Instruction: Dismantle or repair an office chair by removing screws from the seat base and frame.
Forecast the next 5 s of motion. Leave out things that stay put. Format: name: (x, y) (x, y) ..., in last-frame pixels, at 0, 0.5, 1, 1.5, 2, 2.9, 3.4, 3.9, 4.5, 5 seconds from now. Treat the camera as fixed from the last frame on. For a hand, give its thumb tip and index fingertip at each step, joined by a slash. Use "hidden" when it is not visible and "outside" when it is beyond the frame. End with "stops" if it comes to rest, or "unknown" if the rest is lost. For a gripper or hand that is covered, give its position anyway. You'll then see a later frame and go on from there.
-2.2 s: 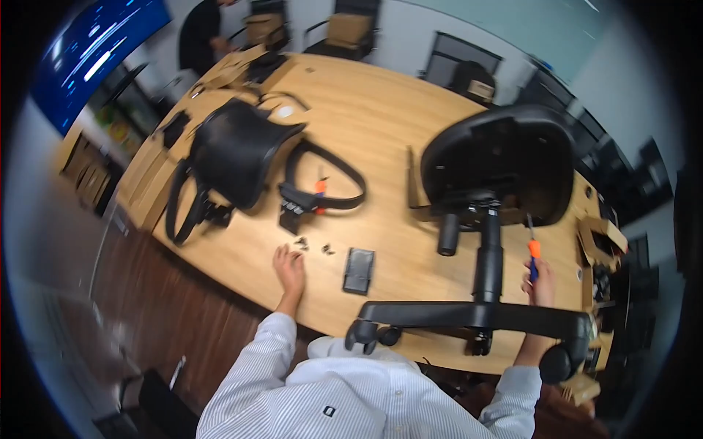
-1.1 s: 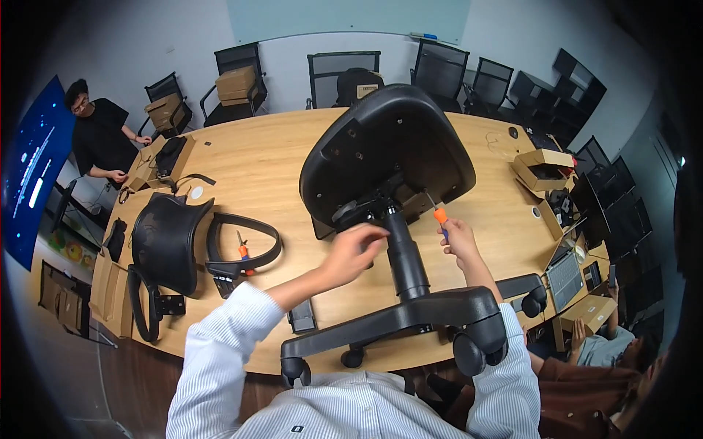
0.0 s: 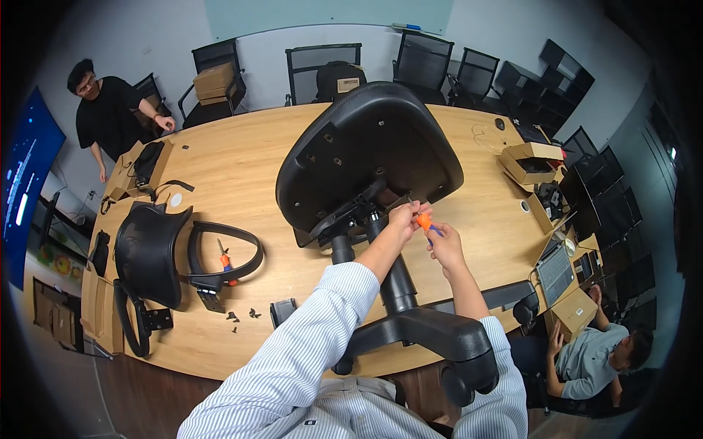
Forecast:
orange and blue screwdriver: (424, 222) (426, 222) (424, 221) (430, 219) (426, 217) (428, 219) (430, 222) (438, 219) (434, 219) (429, 221)
right hand: (428, 231)/(429, 227) (426, 234)/(430, 228) (428, 232)/(437, 224) (435, 237)/(446, 227) (437, 230)/(438, 234) (431, 235)/(441, 231) (432, 241)/(446, 229) (443, 233)/(452, 223) (438, 234)/(447, 233) (442, 230)/(435, 244)

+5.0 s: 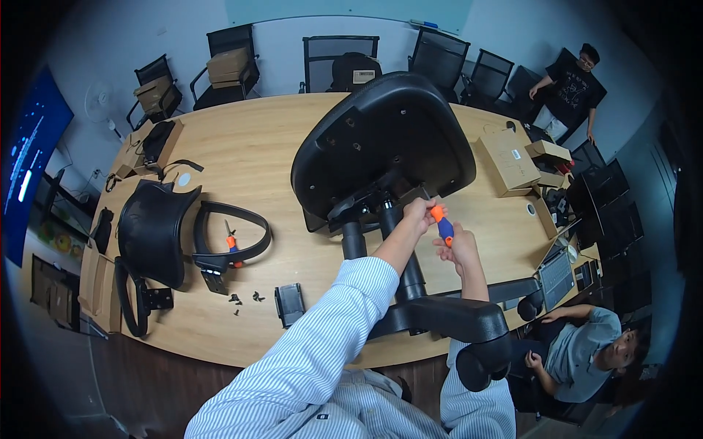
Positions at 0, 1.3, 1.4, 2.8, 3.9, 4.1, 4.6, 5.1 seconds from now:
orange and blue screwdriver: (437, 214) (435, 214) (436, 212) (435, 222) (622, 282) (394, 383) (350, 255) (350, 232)
small black screw: hidden hidden hidden (425, 196) (224, 313) (226, 311) (225, 307) (224, 303)
left hand: (432, 200)/(435, 201) (427, 198)/(432, 198) (427, 198)/(431, 198) (423, 189)/(426, 192) (238, 306)/(234, 306) (241, 306)/(235, 307) (233, 307)/(228, 305) (340, 213)/(351, 214)
right hand: (451, 222)/(442, 237) (442, 224)/(441, 230) (442, 227)/(444, 226) (442, 226)/(440, 242) (647, 286)/(620, 250) (384, 425)/(409, 370) (352, 273)/(359, 271) (349, 244)/(353, 244)

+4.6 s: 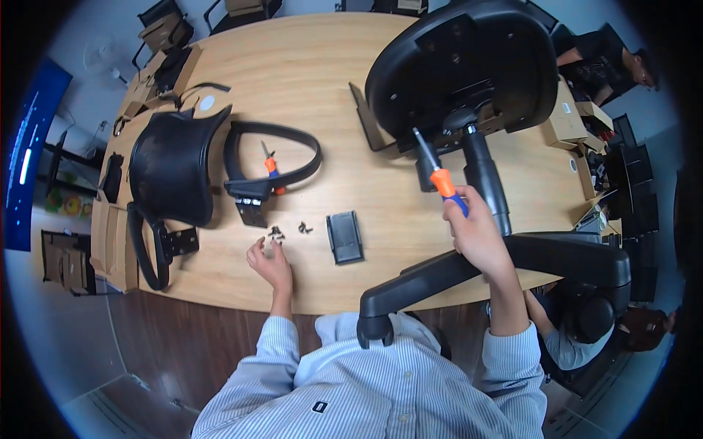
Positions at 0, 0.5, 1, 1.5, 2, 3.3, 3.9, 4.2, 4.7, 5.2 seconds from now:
orange and blue screwdriver: (443, 182) (430, 157) (429, 157) (419, 156) (421, 150) (424, 149) (419, 150) (415, 156) (398, 144) (415, 159)
left hand: (275, 242)/(268, 240) (419, 134)/(428, 137) (418, 132)/(424, 133) (417, 138)/(422, 141) (423, 132)/(418, 145) (418, 132)/(414, 140) (416, 133)/(414, 143) (414, 134)/(420, 143) (393, 126)/(403, 131) (408, 128)/(411, 135)
right hand: (447, 204)/(448, 201) (432, 169)/(431, 170) (431, 171)/(432, 169) (429, 161)/(414, 173) (422, 164)/(434, 162) (431, 163)/(452, 156) (417, 168)/(430, 160) (418, 168)/(409, 171) (427, 150)/(394, 164) (425, 172)/(415, 183)

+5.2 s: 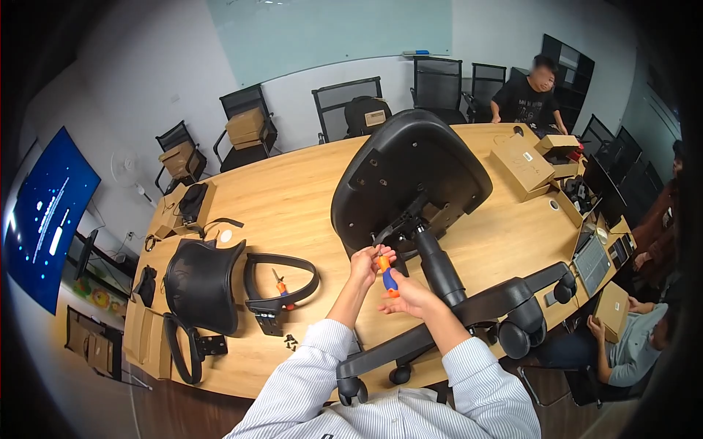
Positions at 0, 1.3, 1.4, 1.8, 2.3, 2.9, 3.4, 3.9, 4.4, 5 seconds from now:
orange and blue screwdriver: (383, 264) (384, 257) (385, 258) (378, 258) (381, 258) (390, 261) (392, 264) (396, 266) (449, 356) (482, 358)
small black screw: hidden hidden hidden hidden hidden hidden (382, 247) (378, 247) (312, 332) hidden
left hand: (376, 242)/(381, 246) (369, 226)/(375, 232) (370, 227)/(375, 231) (355, 234)/(363, 233) (360, 234)/(368, 233) (371, 232)/(376, 232) (373, 230)/(381, 233) (368, 240)/(381, 244) (322, 337)/(319, 330) (310, 333)/(303, 324)
right hand: (387, 273)/(385, 283) (386, 263)/(396, 263) (390, 260)/(396, 261) (381, 267)/(391, 261) (382, 270)/(391, 264) (390, 274)/(398, 268) (392, 277)/(401, 271) (398, 281)/(405, 274) (437, 360)/(443, 350) (469, 362)/(473, 359)

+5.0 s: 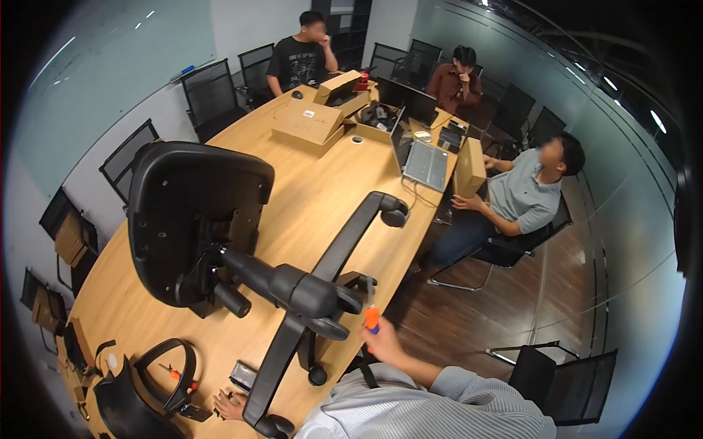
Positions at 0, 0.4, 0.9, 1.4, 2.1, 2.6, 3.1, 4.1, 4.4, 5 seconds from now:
orange and blue screwdriver: (371, 317) (374, 252) (264, 264) (282, 203) (264, 172) (247, 146) (236, 137) (220, 167) (217, 172) (243, 164)
black office chair seat with wheeled base: (222, 251) (222, 251) (229, 256) (225, 260) (233, 250) (233, 242) (241, 235) (231, 256) stops
left hand: (230, 390)/(219, 386) (187, 366)/(179, 356) (244, 290)/(226, 303) (239, 299)/(231, 307) (252, 292)/(249, 301) (258, 266)/(265, 282) (268, 249)/(277, 255) (267, 263)/(274, 264) (272, 278)/(274, 275) (317, 355)/(292, 351)
right hand: (362, 328)/(365, 323) (363, 253)/(365, 253) (260, 272)/(264, 279) (272, 208)/(272, 198) (252, 184)/(248, 167) (239, 168)/(227, 144) (228, 159)/(212, 138) (219, 181)/(198, 160) (216, 185)/(193, 167) (232, 178)/(226, 165)

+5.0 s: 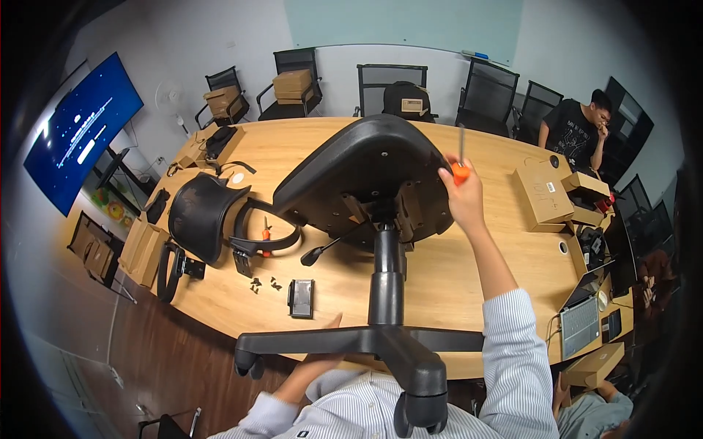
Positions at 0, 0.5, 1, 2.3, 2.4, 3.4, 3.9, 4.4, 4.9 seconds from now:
orange and blue screwdriver: (460, 172) (429, 240) (427, 256) (415, 248) (418, 249) (420, 248) (419, 248) (414, 249) (415, 254)
black office chair seat with wheeled base: (386, 225) (386, 225) (383, 229) (365, 231) (365, 231) (367, 232) (368, 236) stops
left hand: (351, 341)/(344, 319) (392, 210)/(388, 194) (392, 193)/(393, 179) (359, 202)/(354, 199) (359, 202)/(355, 199) (359, 204)/(355, 201) (388, 219)/(383, 217) (410, 229)/(409, 232) (420, 235)/(415, 242)
right hand: (444, 174)/(448, 160) (424, 244)/(428, 249) (425, 264)/(426, 261) (413, 252)/(418, 246) (414, 252)/(419, 247) (417, 251)/(422, 248) (419, 255)/(426, 245) (411, 245)/(418, 244) (415, 255)/(409, 260)

